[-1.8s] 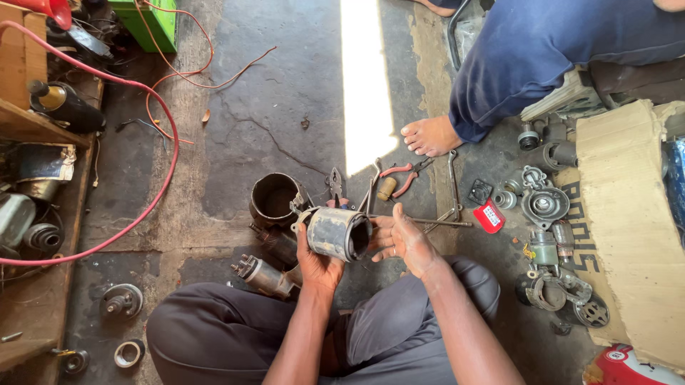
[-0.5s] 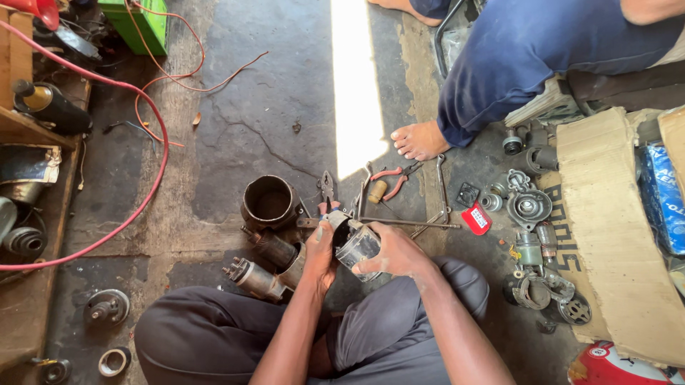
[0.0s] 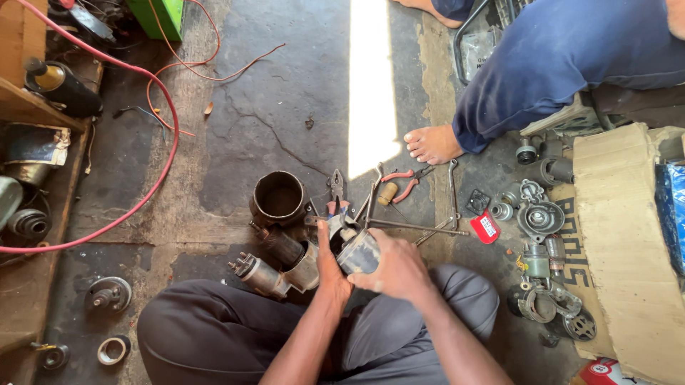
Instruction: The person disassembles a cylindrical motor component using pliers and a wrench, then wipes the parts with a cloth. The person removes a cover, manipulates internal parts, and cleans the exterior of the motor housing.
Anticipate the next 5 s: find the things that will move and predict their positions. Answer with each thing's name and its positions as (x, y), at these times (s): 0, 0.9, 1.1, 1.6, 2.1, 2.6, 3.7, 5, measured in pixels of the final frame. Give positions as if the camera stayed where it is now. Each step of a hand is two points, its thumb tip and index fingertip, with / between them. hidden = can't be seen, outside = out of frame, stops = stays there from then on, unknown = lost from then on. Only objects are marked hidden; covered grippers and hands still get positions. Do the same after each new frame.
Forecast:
cylindrical metal motor with end cover: (354, 246) (325, 264) (332, 269) (343, 263) (341, 263) (349, 267) (346, 261) (361, 263)
red-handled needle-nose pliers: (409, 180) (409, 180) (409, 180) (409, 180) (409, 180) (411, 182) (404, 299) (358, 301)
left hand: (320, 220)/(334, 204) (275, 236)/(330, 219) (287, 239)/(338, 222) (296, 230)/(350, 229) (298, 230)/(342, 228) (308, 229)/(347, 227) (308, 218)/(337, 203) (329, 228)/(342, 205)
right hand: (354, 280)/(368, 232) (414, 231)/(409, 213) (392, 227)/(389, 216) (381, 227)/(382, 219) (402, 192)/(403, 190) (403, 178)/(406, 189) (438, 301)/(412, 293) (383, 312)/(367, 297)

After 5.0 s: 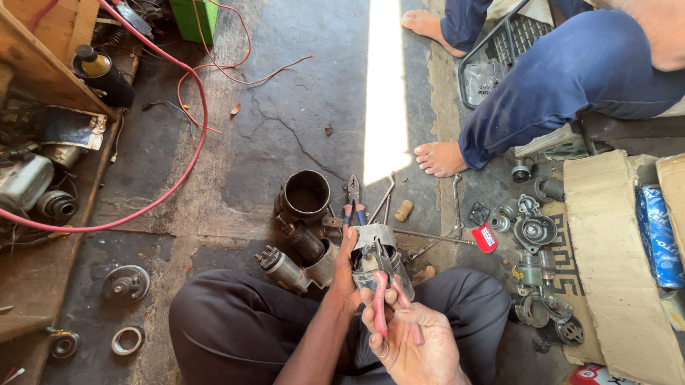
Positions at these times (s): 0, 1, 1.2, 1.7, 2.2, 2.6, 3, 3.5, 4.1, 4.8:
cylindrical metal motor with end cover: (379, 262) (384, 263) (386, 261) (388, 261) (383, 272) (380, 288) (374, 301) (377, 295) (371, 304) (370, 302)
red-handled needle-nose pliers: (389, 291) (390, 288) (389, 285) (390, 284) (387, 295) (384, 316) (375, 333) (387, 320) (364, 344) (365, 340)
left hand: (352, 227)/(361, 207) (360, 229)/(358, 214) (364, 230)/(378, 229) (365, 231)/(388, 243) (362, 242)/(384, 244) (363, 263)/(391, 247) (361, 283)/(386, 261) (382, 267)/(397, 258) (363, 295)/(394, 270) (363, 290)/(393, 267)
right hand: (404, 306)/(390, 291) (409, 319)/(385, 275) (405, 308)/(385, 269) (395, 297)/(397, 287) (391, 308)/(395, 311) (377, 368)/(374, 314) outside/(363, 345) (381, 332)/(380, 334) (363, 383)/(359, 350) (363, 378)/(359, 348)

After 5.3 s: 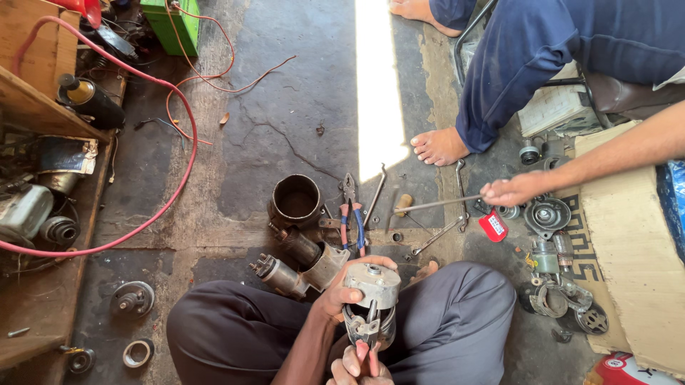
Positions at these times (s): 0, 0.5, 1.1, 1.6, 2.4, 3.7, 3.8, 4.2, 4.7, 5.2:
cylindrical metal motor with end cover: (370, 303) (372, 302) (372, 304) (373, 301) (374, 300) (373, 312) (372, 310) (373, 306) (379, 288) (377, 289)
red-handled needle-nose pliers: (368, 343) (369, 340) (370, 344) (372, 341) (372, 339) (369, 349) (368, 346) (371, 342) (379, 321) (377, 322)
left hand: (357, 295)/(394, 265) (360, 292)/(395, 265) (356, 299)/(380, 263) (361, 292)/(395, 248) (361, 292)/(396, 249) (359, 311)/(395, 256) (358, 307)/(392, 255) (361, 298)/(393, 253) (371, 273)/(396, 236) (370, 273)/(396, 236)
right hand: outside/(363, 350) (371, 377)/(364, 346) (374, 358)/(361, 329) (404, 258)/(373, 251) (430, 167)/(398, 185) (442, 109)/(416, 139) (443, 106)/(416, 137) (434, 89)/(402, 125) (462, 103)/(438, 140) (403, 237)/(371, 233)

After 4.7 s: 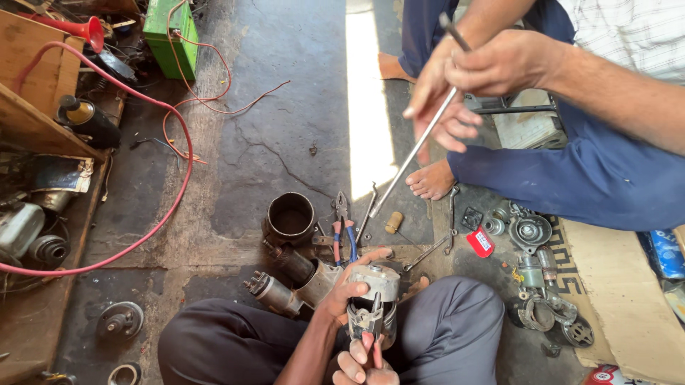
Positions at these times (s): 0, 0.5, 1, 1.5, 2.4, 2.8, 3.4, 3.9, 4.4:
cylindrical metal motor with end cover: (372, 304) (371, 305) (371, 308) (368, 311) (370, 313) (371, 317) (376, 319) (393, 331) (398, 332)
red-handled needle-nose pliers: (374, 336) (372, 337) (370, 341) (367, 352) (367, 347) (357, 347) (387, 345) (387, 351) (400, 353)
left hand: (365, 288)/(388, 252) (364, 288)/(388, 252) (361, 293)/(388, 256) (357, 304)/(390, 259) (361, 298)/(390, 263) (351, 295)/(395, 266) (373, 289)/(384, 276) (372, 288)/(388, 293) (376, 279)/(419, 290)
right hand: (447, 126)/(426, 159) (395, 252)/(364, 249) (366, 355)/(348, 336) (367, 360)/(353, 340) (368, 372)/(363, 345) (368, 350)/(360, 352) (397, 355)/(401, 364) (393, 368)/(391, 363) (397, 366)/(391, 344)

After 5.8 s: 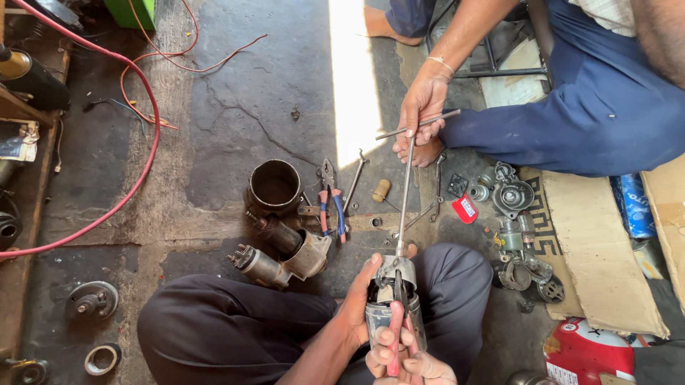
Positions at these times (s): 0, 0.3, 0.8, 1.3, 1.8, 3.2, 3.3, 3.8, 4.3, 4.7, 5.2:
red-handled needle-nose pliers: (399, 315) (401, 320) (385, 321) (404, 324) (406, 314) (406, 313) (407, 314) (416, 316) (390, 314) (401, 326) (476, 315)
left hand: (376, 255)/(409, 259) (379, 258)/(411, 252) (372, 265)/(390, 273) (370, 262)/(394, 270) (377, 255)/(410, 254) (371, 248)/(410, 254) (372, 248)/(411, 252) (379, 252)/(409, 257) (380, 246)/(399, 255) (376, 243)/(398, 251) (376, 239)/(399, 252)
right hand: (408, 334)/(403, 329) (403, 323)/(401, 329) (378, 344)/(378, 353) (424, 375)/(393, 314) (414, 324)/(405, 310) (412, 325)/(422, 335) (408, 323)/(419, 338) (427, 324)/(431, 336) (401, 312)/(415, 331) (431, 347)/(411, 361) (476, 330)/(465, 310)

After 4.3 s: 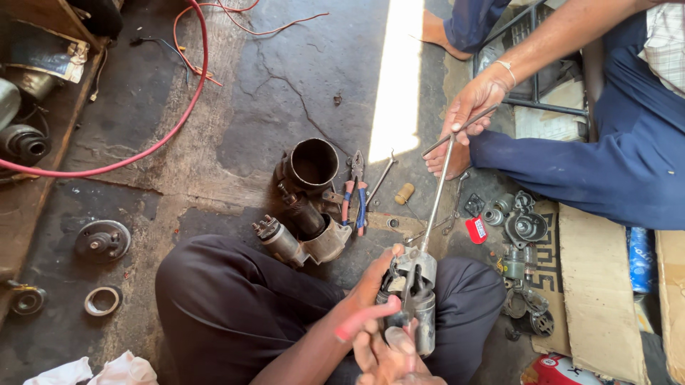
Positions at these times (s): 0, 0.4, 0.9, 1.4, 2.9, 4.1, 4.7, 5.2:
cylindrical metal motor with end cover: (409, 301) (405, 297) (400, 297) (396, 284) (398, 287) (401, 284) (396, 286) (394, 287)
red-handled needle-nose pliers: (397, 314) (406, 328) (479, 332) (411, 310) (418, 304) (415, 297) (405, 298) (397, 301)
left hand: (395, 247)/(411, 259) (395, 243)/(412, 255) (397, 239)/(415, 256) (393, 226)/(421, 250) (398, 234)/(413, 252) (397, 238)/(413, 246) (393, 246)/(411, 255) (388, 245)/(413, 257)
right hand: (407, 315)/(421, 336) (431, 355)/(412, 364) (475, 347)/(470, 326) (424, 358)/(426, 317) (430, 319)/(423, 296) (414, 320)/(428, 326) (410, 305)/(419, 342) (399, 315)/(407, 345)

